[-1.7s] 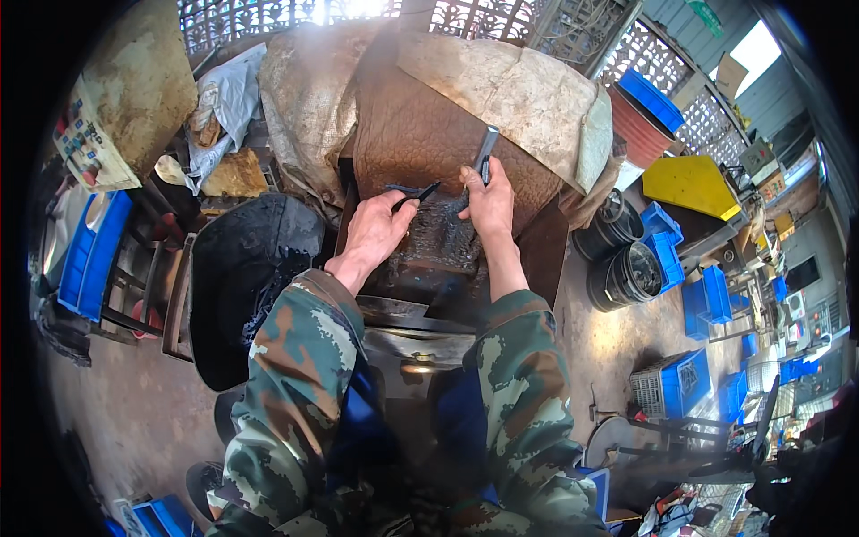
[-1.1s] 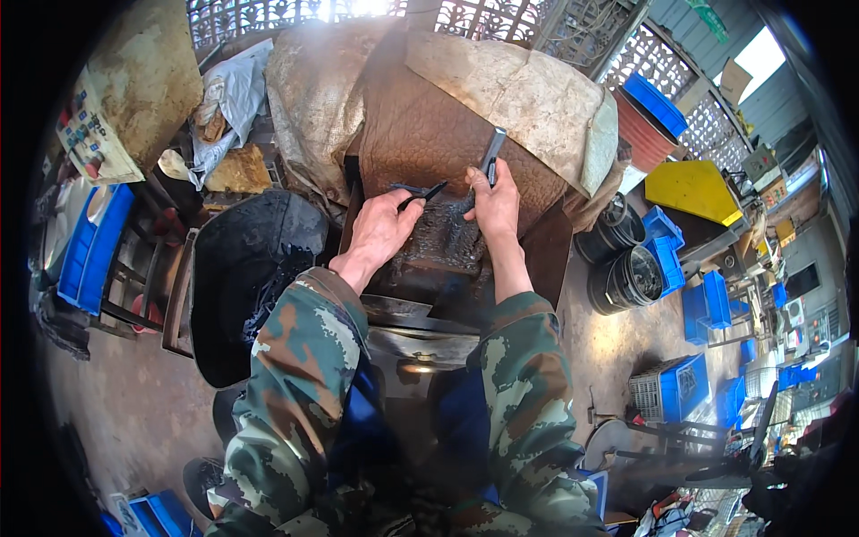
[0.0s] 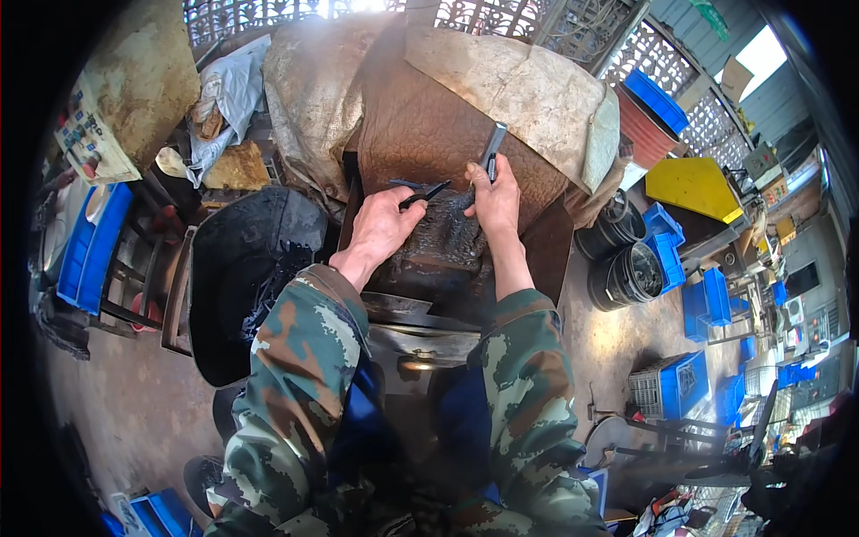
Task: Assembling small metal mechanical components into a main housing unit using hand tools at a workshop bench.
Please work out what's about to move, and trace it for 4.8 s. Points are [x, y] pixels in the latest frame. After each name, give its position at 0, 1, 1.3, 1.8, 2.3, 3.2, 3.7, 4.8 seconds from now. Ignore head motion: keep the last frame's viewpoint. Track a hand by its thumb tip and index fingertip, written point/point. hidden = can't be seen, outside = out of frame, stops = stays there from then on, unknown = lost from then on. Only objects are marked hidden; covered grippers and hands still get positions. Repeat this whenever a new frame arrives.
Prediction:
hinged clamp jig with steel lever handle: [487, 158] [488, 159] [488, 159] [488, 159] [487, 158] [479, 280] [455, 361] [455, 357]
dark steel shear blade: [428, 193] [428, 193] [427, 197] [428, 201] [427, 197] [426, 188] [422, 241] [448, 198]
dark steel shear blade: [405, 183] [405, 183] [405, 183] [405, 183] [405, 183] hidden hidden [476, 222]
thin dark metal tool with bright tip: [491, 168] [491, 168] [490, 168] [490, 170] [490, 168] [489, 255] [464, 341] [503, 239]
left hand: [420, 206]/[417, 201] [419, 209]/[418, 198] [419, 210]/[418, 198] [419, 211]/[419, 203] [419, 206]/[418, 200] [423, 201]/[420, 198] [416, 246]/[412, 240] [446, 213]/[453, 222]
right hand: [470, 167]/[481, 161] [471, 167]/[481, 161] [470, 167]/[481, 160] [470, 167]/[481, 161] [470, 167]/[481, 160] [461, 285]/[461, 268] [459, 350]/[442, 333] [488, 221]/[485, 216]

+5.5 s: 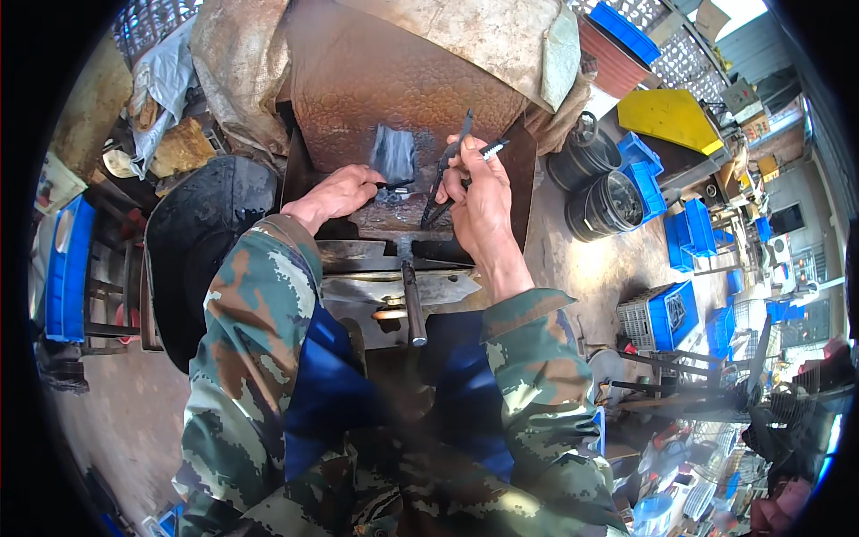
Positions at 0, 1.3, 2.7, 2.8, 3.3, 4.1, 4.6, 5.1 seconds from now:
hinged clamp jig with steel lever handle: [412, 295] [412, 295] [412, 295] [412, 295] [412, 295] [410, 301] [415, 279] [416, 132]
dark steel shear blade: [389, 185] [331, 113] stops
dark steel shear blade: [447, 161] [453, 172] [423, 156] [406, 158] [414, 154] [403, 120] [364, 86] hidden
thin dark metal tool with bright tip: [472, 168] [484, 160] [465, 154] [447, 155] [457, 157] hidden hidden [444, 109]
left hand: [371, 191]/[382, 186] [374, 167]/[376, 163] [413, 167]/[419, 154] [393, 170]/[398, 158] [400, 166]/[405, 162] [386, 141]/[407, 138] [367, 104]/[378, 108] [335, 99]/[351, 107]
right hand: [468, 141]/[451, 142] [481, 139]/[459, 142] [445, 140]/[434, 163] [426, 143]/[417, 166] [434, 149]/[432, 168] [426, 293]/[404, 273] [410, 278]/[407, 248] [413, 109]/[419, 112]

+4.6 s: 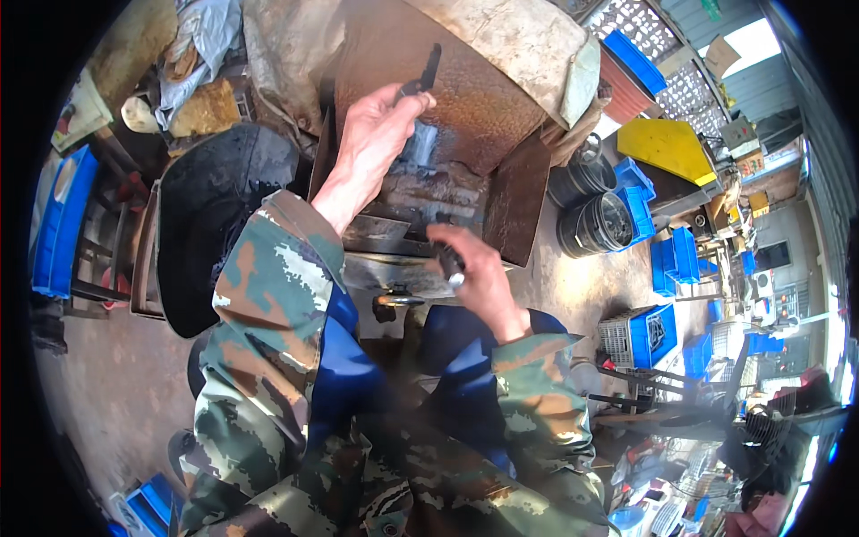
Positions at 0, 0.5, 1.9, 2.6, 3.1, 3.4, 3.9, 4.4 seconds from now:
hinged clamp jig with steel lever handle: [448, 260] [462, 129] [466, 88] [462, 87] [466, 91] [460, 89] [457, 82] [466, 87]
dark steel shear blade: [419, 81] hidden hidden [420, 296] [415, 286] [423, 239] [439, 95] [415, 108]
thin dark metal tool with bright tip: hidden [481, 115] [470, 102] [467, 102] [470, 103] [465, 102] [458, 101] [468, 103]
left hand: [426, 97]/[433, 103] [394, 86]/[406, 97] [424, 305]/[420, 308] [417, 307]/[414, 305] [416, 296]/[419, 298] [426, 256]/[437, 265] [439, 106]/[449, 118] [413, 121]/[421, 135]
right hand: [432, 264]/[435, 235] [453, 110]/[457, 114] [447, 95]/[451, 95] [442, 95]/[446, 94] [447, 97]/[451, 96] [442, 97]/[446, 95] [439, 95]/[444, 96] [447, 95]/[452, 97]

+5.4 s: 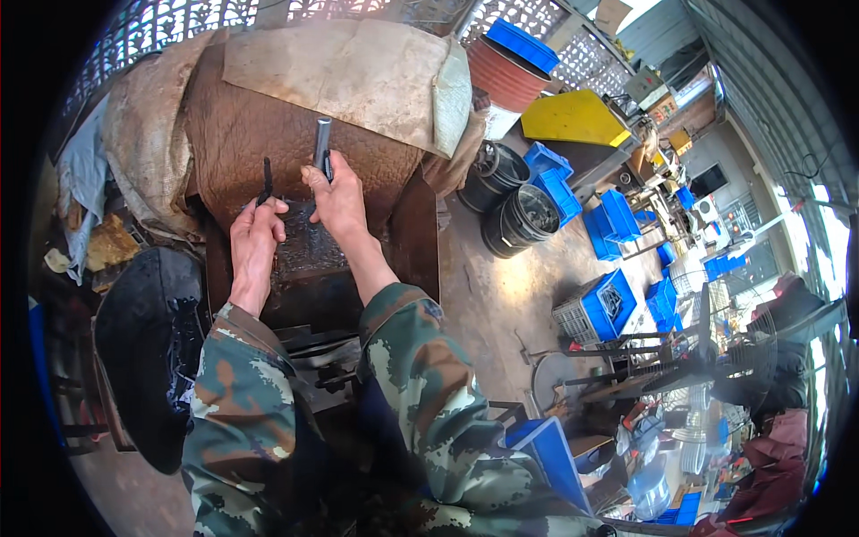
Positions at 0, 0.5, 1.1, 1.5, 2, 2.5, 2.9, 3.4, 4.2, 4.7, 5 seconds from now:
hinged clamp jig with steel lever handle: [321, 150] [308, 153] [313, 155] [314, 157] [339, 334] [339, 376] stops
dark steel shear blade: hidden hidden hidden hidden hidden hidden [306, 238] [328, 242] [350, 253] [361, 297] [352, 279]
dark steel shear blade: [266, 185] [244, 187] [231, 180] [226, 179] [272, 203] [284, 261] [292, 225] [297, 217] [301, 265] [284, 263] [275, 261]
thin dark metal tool with bright tip: [327, 166] [317, 169] [328, 164] [328, 162] [331, 234] [339, 314] [364, 245] [357, 243] [379, 272] [372, 293] [364, 271]
left hand: [270, 201]/[285, 209] [249, 205]/[265, 209] [236, 196]/[251, 202] [235, 193]/[246, 193] [269, 218]/[266, 215] [272, 277]/[270, 271] [289, 245]/[294, 253] [294, 236]/[304, 243] [281, 274]/[288, 264] [259, 256]/[258, 252] [261, 262]/[259, 259]
right hand: [306, 170]/[314, 169] [294, 173]/[302, 167] [299, 166]/[306, 158] [303, 163]/[309, 159] [327, 339]/[317, 322] [332, 332]/[319, 318] [337, 245]/[336, 235] [335, 227]/[332, 222] [378, 218]/[363, 224] [342, 292]/[345, 294] [363, 375]/[331, 361]

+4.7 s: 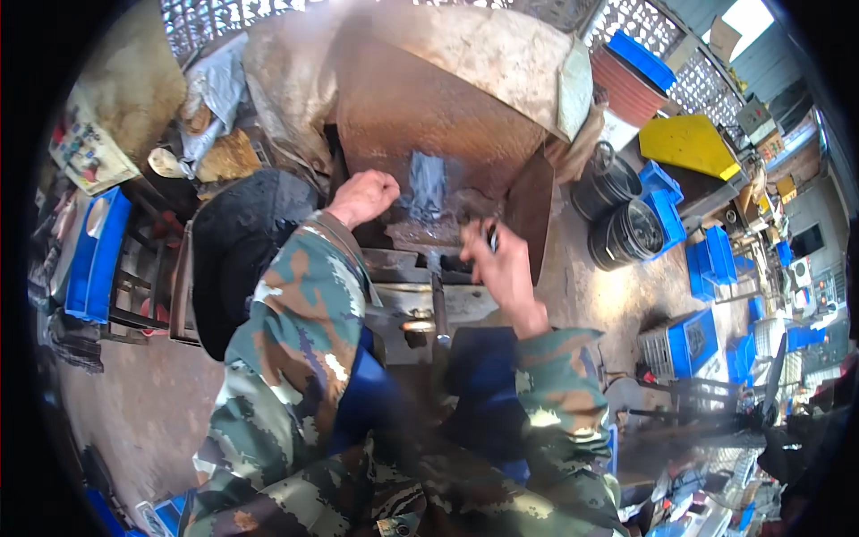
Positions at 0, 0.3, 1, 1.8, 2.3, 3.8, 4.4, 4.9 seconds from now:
hinged clamp jig with steel lever handle: [439, 303] [440, 304] [463, 163] [455, 115] [466, 114] stops
dark steel shear blade: [486, 234] [484, 215] [479, 174] [470, 125] [483, 119] [478, 116] [484, 115] [474, 123]
dark steel shear blade: [413, 206] [404, 203] [429, 161] [405, 154] [391, 149] stops
thin dark metal tool with bright tip: [493, 242] [490, 220] [483, 172] [475, 124] [488, 119] [485, 118] [490, 117] [480, 125]
left hand: [392, 192]/[390, 189] [392, 198]/[389, 197] [408, 158]/[407, 152] [381, 146]/[386, 140] [255, 261]/[258, 256] [254, 264]/[255, 267] [282, 295]/[274, 284] [284, 310]/[285, 293]
right hand: [466, 233]/[467, 238] [460, 319]/[435, 296] [448, 170]/[454, 164] [446, 121]/[454, 127] [456, 119]/[463, 125] [452, 117]/[458, 120] [457, 115]/[464, 117] [451, 122]/[457, 128]

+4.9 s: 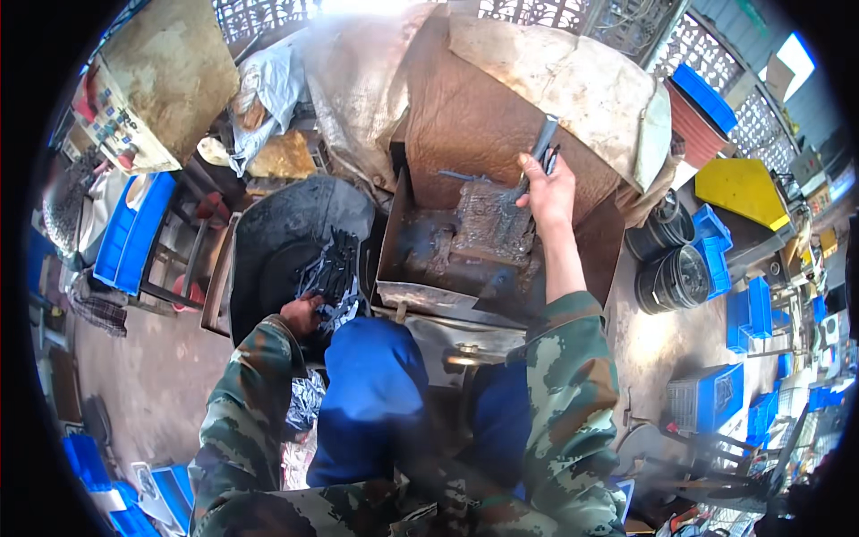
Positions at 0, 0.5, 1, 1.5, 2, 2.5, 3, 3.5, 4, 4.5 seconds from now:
hinged clamp jig with steel lever handle: [538, 148] [536, 146] [532, 144] [534, 146] [531, 142] [535, 145] [544, 147] [517, 297] [489, 351] [489, 351]
dark steel shear blade: [546, 160] [544, 157] [539, 156] [543, 157] [536, 155] [545, 158] [553, 161] [531, 287] [523, 293] [562, 231]
thin dark metal tool with bright tip: [552, 162] [549, 161] [545, 159] [547, 160] [540, 159] [550, 162] [559, 164] [535, 294] [530, 302] [564, 245]
pair of steel shear blades: hidden [310, 292] [278, 294] [377, 166] [485, 142] [483, 165] [496, 156] [471, 154] [474, 214] [477, 208]
left hand: [322, 320]/[325, 303] [312, 320]/[308, 307] [277, 302]/[273, 292] [384, 187]/[405, 186] [488, 165]/[505, 160] [467, 154]/[486, 174] [488, 164]/[494, 168] [471, 169]/[475, 163] [468, 226]/[463, 219] [468, 221]/[468, 217]
right hand: [523, 155]/[527, 162] [520, 154]/[525, 163] [515, 152]/[520, 159] [519, 152]/[522, 161] [513, 154]/[518, 156] [518, 155]/[520, 159] [527, 157]/[529, 161] [503, 305]/[505, 287] [514, 312]/[507, 304] [544, 231]/[537, 229]

